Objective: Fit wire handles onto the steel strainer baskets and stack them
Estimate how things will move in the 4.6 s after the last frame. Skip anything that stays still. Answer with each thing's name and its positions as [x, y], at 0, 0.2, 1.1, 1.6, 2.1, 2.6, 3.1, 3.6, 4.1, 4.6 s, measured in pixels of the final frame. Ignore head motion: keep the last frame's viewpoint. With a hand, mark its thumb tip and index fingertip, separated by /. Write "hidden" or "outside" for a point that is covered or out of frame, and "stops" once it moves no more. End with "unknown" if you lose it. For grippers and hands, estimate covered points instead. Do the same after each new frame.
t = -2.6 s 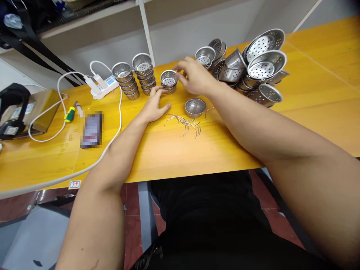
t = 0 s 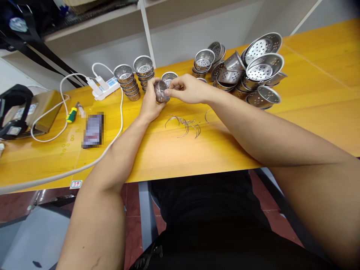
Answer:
small steel strainer basket: [169, 78] [169, 78] [169, 78] [169, 78] [169, 78] [168, 86] [167, 88] [168, 89] [170, 89] [171, 87]
small steel strainer basket: [161, 92] [165, 92] [164, 90] [163, 93] [175, 66] [170, 80] [169, 81] [169, 82] [170, 81] [171, 79]
left hand: [171, 99]/[161, 81] [171, 100]/[166, 82] [169, 98]/[164, 79] [172, 103]/[159, 84] [172, 103]/[161, 81] [173, 103]/[161, 80] [168, 102]/[163, 86] [167, 106]/[165, 84] [170, 109]/[168, 90] [168, 104]/[168, 100]
right hand: [159, 94]/[171, 96] [157, 96]/[174, 97] [168, 96]/[174, 96] [175, 113]/[179, 108] [171, 77]/[168, 80] [167, 92]/[165, 89] [166, 94]/[162, 89] [166, 95]/[162, 91] [169, 94]/[166, 92] [169, 92]/[165, 78]

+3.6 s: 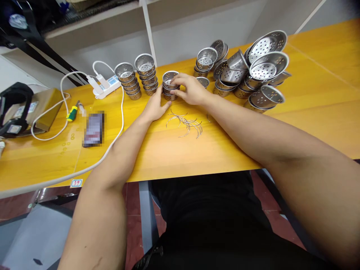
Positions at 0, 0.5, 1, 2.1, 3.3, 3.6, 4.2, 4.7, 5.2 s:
small steel strainer basket: [202, 82] [202, 82] [202, 82] [180, 85] [165, 90] [166, 91] [167, 93] [167, 84] [167, 61]
curved wire handle: hidden hidden hidden hidden [170, 91] [170, 92] [186, 106] [189, 109] [189, 109]
left hand: [169, 105]/[166, 83] [171, 108]/[169, 89] [169, 103]/[169, 99] [177, 105]/[171, 81] [172, 100]/[167, 79] [171, 100]/[167, 80] [174, 104]/[165, 86] [177, 96]/[167, 77] [170, 104]/[166, 86]
right hand: [168, 93]/[164, 90] [171, 93]/[167, 91] [170, 91]/[167, 77] [182, 95]/[183, 97] [163, 102]/[159, 91] [163, 100]/[161, 92] [179, 112]/[183, 105] [167, 94]/[167, 93] [168, 72]/[171, 72]

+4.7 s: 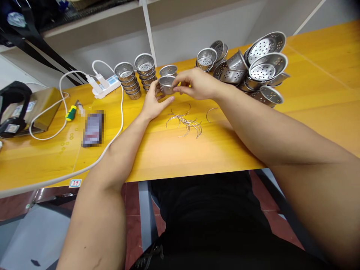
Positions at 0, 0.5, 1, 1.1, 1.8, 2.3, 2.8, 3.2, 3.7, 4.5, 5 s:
small steel strainer basket: [167, 84] [166, 61] [165, 67] [167, 69] stops
small steel strainer basket: [206, 58] [206, 58] [206, 58] [206, 58] [202, 52] [169, 86] [167, 95] [166, 94] [167, 93] [168, 90] [177, 42]
curved wire handle: hidden hidden hidden hidden hidden hidden hidden [170, 93] [172, 94] [180, 104] [181, 106]
left hand: [177, 96]/[167, 78] [169, 104]/[166, 86] [171, 102]/[169, 88] [172, 103]/[169, 89] [169, 104]/[170, 94] [177, 104]/[169, 77] [175, 106]/[169, 86] [175, 104]/[169, 85] [176, 103]/[170, 84] [173, 101]/[161, 80] [170, 100]/[163, 80]
right hand: [167, 94]/[167, 93] [168, 72]/[171, 72] [167, 78]/[168, 76] [175, 65]/[171, 57] [199, 67]/[193, 63] [164, 95]/[170, 98] [165, 107]/[167, 101] [167, 103]/[171, 101] [165, 104]/[171, 99] [174, 103]/[174, 94] [177, 58]/[174, 59]

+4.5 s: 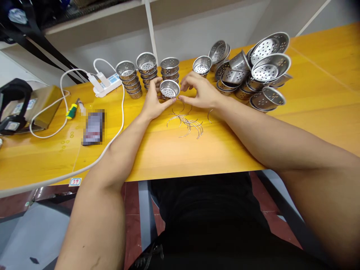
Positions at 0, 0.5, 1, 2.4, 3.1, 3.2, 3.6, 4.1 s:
small steel strainer basket: [169, 89] [180, 41] [167, 60] [170, 59] stops
small steel strainer basket: [202, 65] hidden hidden [189, 79] [175, 95] [175, 95] [176, 93] [178, 96]
small steel strainer basket: hidden hidden hidden [183, 91] [170, 101] stops
left hand: [175, 101]/[163, 79] [171, 99]/[165, 79] [173, 103]/[170, 78] [181, 110]/[175, 81] [184, 109]/[178, 87] [184, 110]/[179, 88] [184, 110]/[179, 85] [181, 113]/[181, 86]
right hand: [175, 102]/[175, 94] [180, 57]/[176, 58] [172, 66]/[169, 66] [178, 97]/[183, 95] [176, 108]/[176, 108] [176, 110]/[177, 108] [178, 109]/[179, 102] [181, 109]/[183, 104]

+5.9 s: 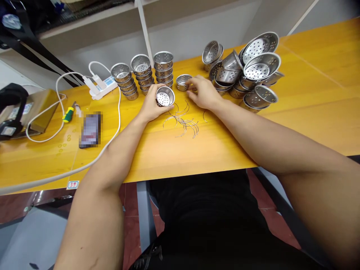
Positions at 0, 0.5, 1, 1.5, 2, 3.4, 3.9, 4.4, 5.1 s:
small steel strainer basket: [165, 97] [169, 99] [169, 99] [169, 99] [167, 94] [182, 75] stops
small steel strainer basket: [211, 52] [211, 52] [211, 52] [211, 52] [211, 52] hidden [209, 53] [211, 50] [176, 88]
small steel strainer basket: [216, 57] [216, 57] [216, 57] [216, 57] [216, 57] [216, 57] [216, 57] [211, 59] [170, 95]
left hand: [175, 110]/[165, 87] [175, 111]/[173, 89] [178, 111]/[171, 89] [178, 112]/[171, 90] [176, 108]/[167, 85] [170, 106]/[171, 97] [169, 107]/[171, 98] [169, 107]/[171, 98] [184, 106]/[173, 75]
right hand: [180, 93]/[182, 87] [175, 110]/[164, 105] [170, 108]/[174, 104] [168, 109]/[174, 103] [180, 114]/[181, 109] [184, 66]/[183, 66] [190, 43]/[208, 45] [201, 25]/[212, 57] unknown

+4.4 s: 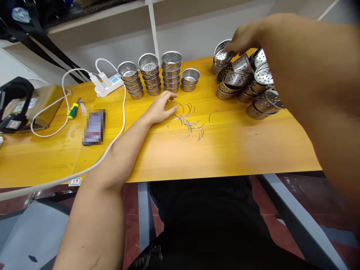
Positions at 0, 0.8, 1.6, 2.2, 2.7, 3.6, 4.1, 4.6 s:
small steel strainer basket: [223, 51] [185, 89] [181, 96] [174, 93] [181, 97] [191, 70] [189, 70] [192, 69]
small steel strainer basket: [222, 61] [177, 95] [173, 100] [168, 99] [173, 103] [170, 102] [170, 102] [173, 102]
left hand: [175, 108]/[177, 99] [191, 108]/[182, 75] [185, 111]/[183, 86] [181, 108]/[175, 83] [185, 113]/[180, 87] [180, 110]/[175, 88] [182, 111]/[174, 87] [184, 118]/[175, 93]

